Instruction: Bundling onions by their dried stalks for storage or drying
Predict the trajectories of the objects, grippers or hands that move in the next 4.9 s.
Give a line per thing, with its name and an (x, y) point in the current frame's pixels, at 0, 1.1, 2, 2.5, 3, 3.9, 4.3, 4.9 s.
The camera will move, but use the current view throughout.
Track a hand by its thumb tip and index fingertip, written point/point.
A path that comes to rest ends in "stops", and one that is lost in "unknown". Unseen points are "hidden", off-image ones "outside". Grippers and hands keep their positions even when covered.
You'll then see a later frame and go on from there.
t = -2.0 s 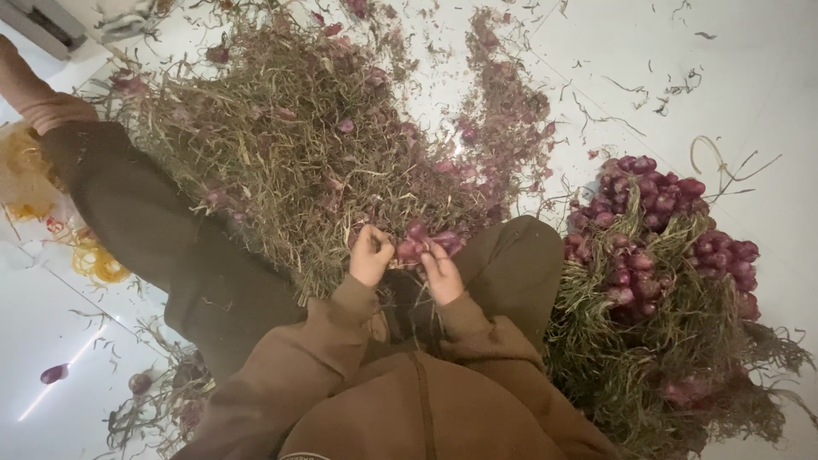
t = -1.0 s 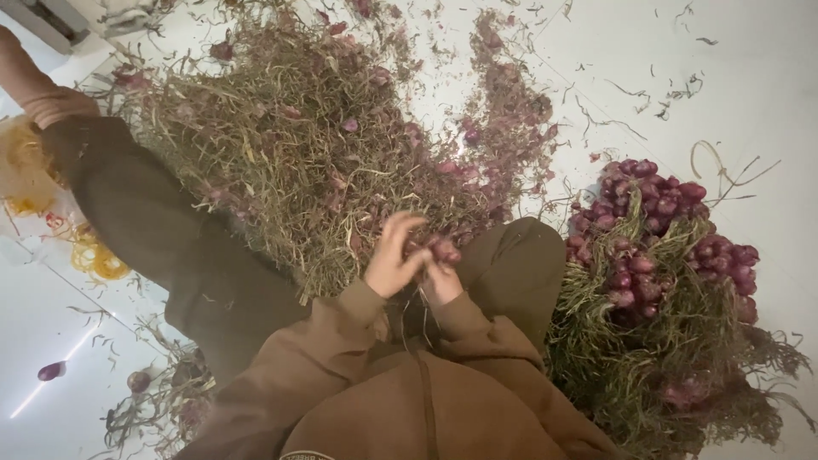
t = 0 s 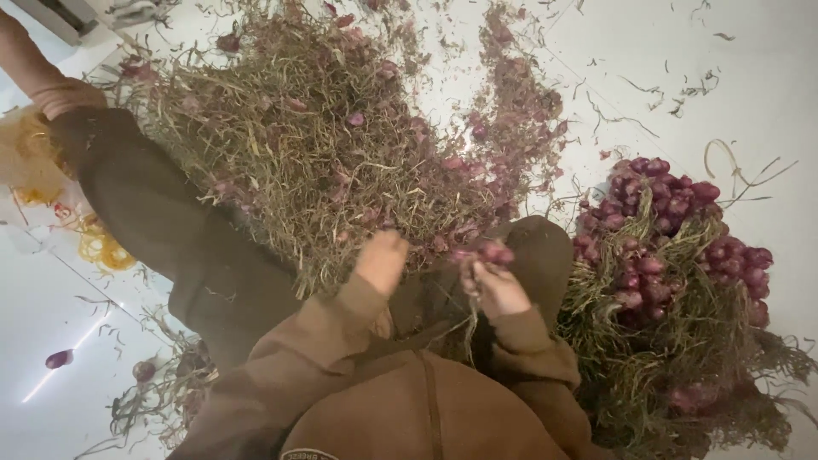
small bunch of red onions with dried stalks: (481, 259) (431, 251) (427, 249) (435, 245) (465, 240) (424, 249) stops
left hand: (394, 244)/(390, 252) (419, 240)/(417, 222) (352, 205)/(356, 203) (370, 226)/(377, 213) (354, 239)/(352, 219) (406, 249)/(401, 215) (406, 247)/(404, 244) (412, 266)/(405, 243)
right hand: (474, 255)/(472, 263) (416, 256)/(415, 254) (420, 245)/(412, 249) (434, 245)/(426, 257) (470, 246)/(460, 253) (399, 259)/(394, 264) (399, 268)/(399, 275) (405, 267)/(400, 271)

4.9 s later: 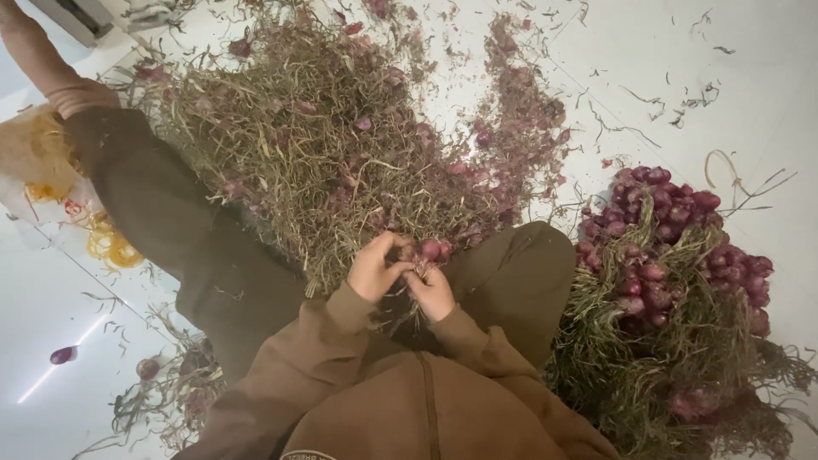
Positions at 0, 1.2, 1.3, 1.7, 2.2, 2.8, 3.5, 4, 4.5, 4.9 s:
small bunch of red onions with dried stalks: (428, 253) (419, 263) (425, 264) (438, 258) (564, 209) (509, 170) (495, 181) (489, 168) (512, 158) (514, 157)
left hand: (415, 270)/(409, 247) (536, 189)/(536, 171) (571, 138)/(555, 109) (510, 135)/(507, 128) (488, 161)/(483, 160) (522, 118)/(517, 120) (485, 144)/(483, 150) (486, 195)/(483, 201) (495, 154)/(492, 152) (514, 139)/(515, 155)
right hand: (409, 271)/(403, 274) (408, 268)/(406, 271) (405, 270)/(401, 275) (427, 264)/(414, 271) (556, 195)/(546, 191) (500, 162)/(499, 174) (495, 177)/(494, 178) (490, 169)/(484, 167) (503, 156)/(489, 171) (486, 165)/(482, 186)

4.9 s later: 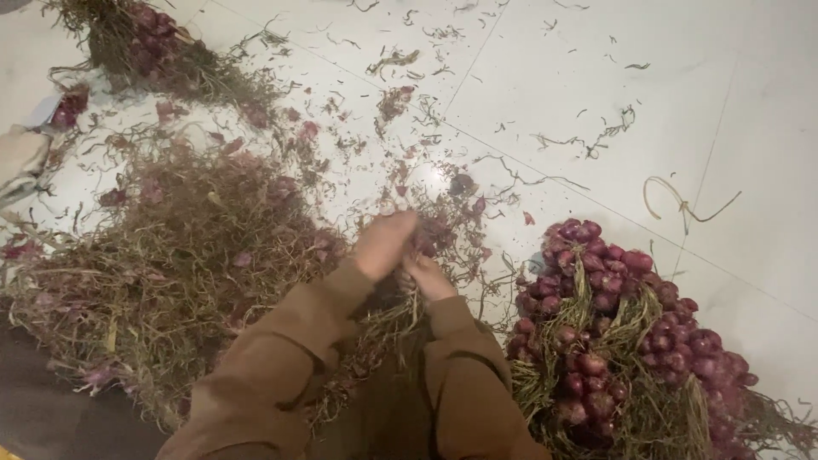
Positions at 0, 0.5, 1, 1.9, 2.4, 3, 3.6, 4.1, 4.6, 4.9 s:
small bunch of red onions with dried stalks: (424, 240) (410, 248) (429, 243) (445, 245) (432, 243) (433, 243) (491, 255) (449, 243) (467, 244) (443, 240)
left hand: (412, 228)/(421, 244) (375, 215)/(374, 216) (409, 245)/(408, 232) (390, 220)/(387, 211) (409, 246)/(410, 243) (427, 239)/(425, 230) (404, 238)/(408, 225) (410, 215)/(411, 205) (378, 252)/(380, 230) (351, 218)/(345, 188)
right hand: (400, 250)/(401, 273) (394, 259)/(392, 275) (410, 252)/(409, 268) (443, 237)/(432, 250) (412, 241)/(414, 251) (421, 244)/(427, 260) (483, 252)/(487, 250) (446, 235)/(442, 242) (464, 229)/(453, 247) (439, 241)/(435, 244)

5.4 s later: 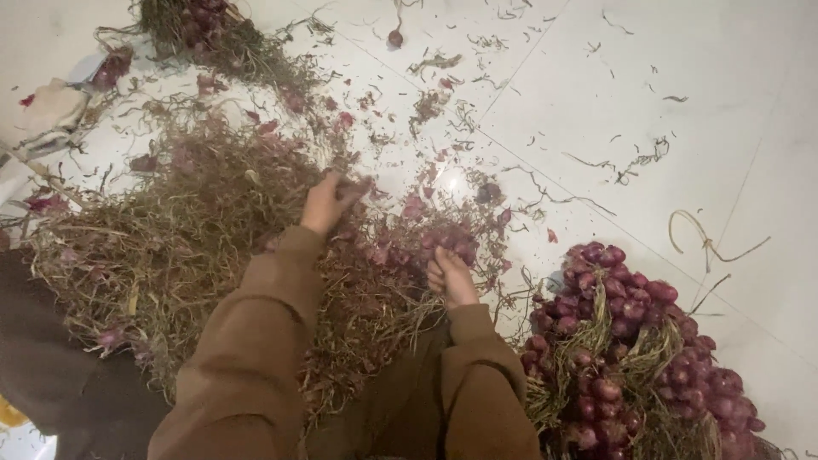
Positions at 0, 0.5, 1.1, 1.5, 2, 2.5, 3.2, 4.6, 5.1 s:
small bunch of red onions with dried stalks: (449, 245) (455, 250) (483, 250) (446, 241) (442, 245) (467, 242) (452, 244) (468, 242) (462, 242)
left hand: (357, 199)/(350, 184) (449, 242)/(446, 233) (361, 233)/(358, 223) (415, 236)/(402, 215) (421, 201)/(410, 203) (441, 276)/(435, 257) (355, 229)/(350, 211) (402, 318)/(407, 310) (351, 234)/(349, 214)
right hand: (440, 244)/(444, 262) (450, 237)/(433, 241) (479, 233)/(465, 248) (442, 238)/(432, 261) (432, 250)/(428, 263) (461, 230)/(449, 238) (446, 239)/(442, 255) (461, 236)/(454, 250) (455, 235)/(453, 257)

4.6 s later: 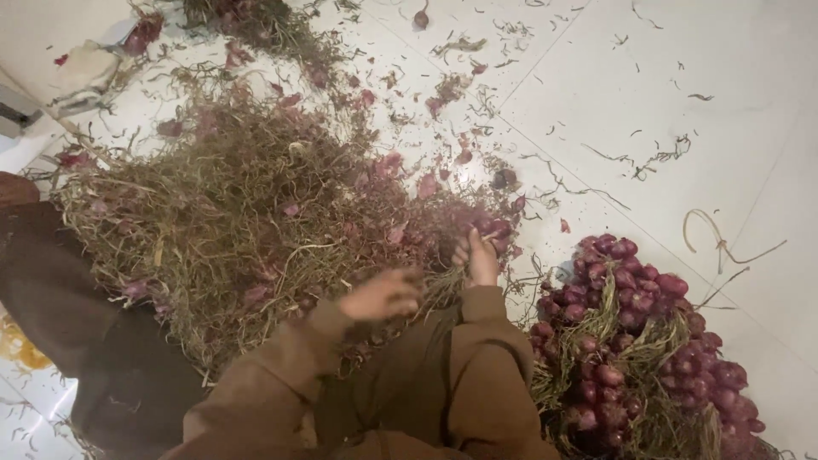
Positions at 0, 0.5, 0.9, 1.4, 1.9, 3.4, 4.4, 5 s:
small bunch of red onions with dried stalks: (484, 235) (479, 235) (472, 229) (461, 237) (464, 229) stops
left hand: (414, 303)/(420, 296) (371, 219)/(370, 201) (436, 217)/(427, 201) (449, 225)/(436, 217) (389, 178)/(387, 154) (410, 199)/(416, 173) (381, 238)/(381, 232) (434, 224)/(432, 211)
right hand: (478, 229)/(471, 242) (473, 228)/(469, 248) (462, 229)/(458, 241) (440, 243)/(437, 255) (456, 231)/(451, 236) (447, 229)/(445, 233) (453, 222)/(461, 248) (433, 232)/(445, 248)

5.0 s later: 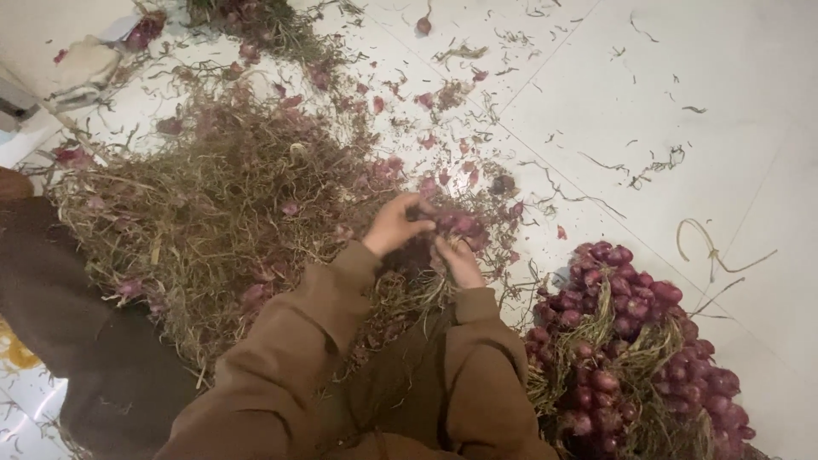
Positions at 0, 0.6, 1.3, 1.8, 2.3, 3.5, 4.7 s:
small bunch of red onions with dried stalks: (458, 231) (471, 230) (474, 229) (468, 228) (468, 231) (463, 233) (498, 242)
left hand: (433, 225)/(432, 212) (454, 208)/(460, 198) (448, 226)/(440, 221) (442, 217)/(441, 209) (444, 231)/(447, 227) (454, 234)/(452, 206) (362, 218)/(376, 183)
right hand: (432, 233)/(443, 249) (453, 230)/(455, 242) (457, 230)/(455, 240) (455, 230)/(455, 242) (457, 228)/(451, 242) (452, 230)/(457, 255) (486, 227)/(474, 234)

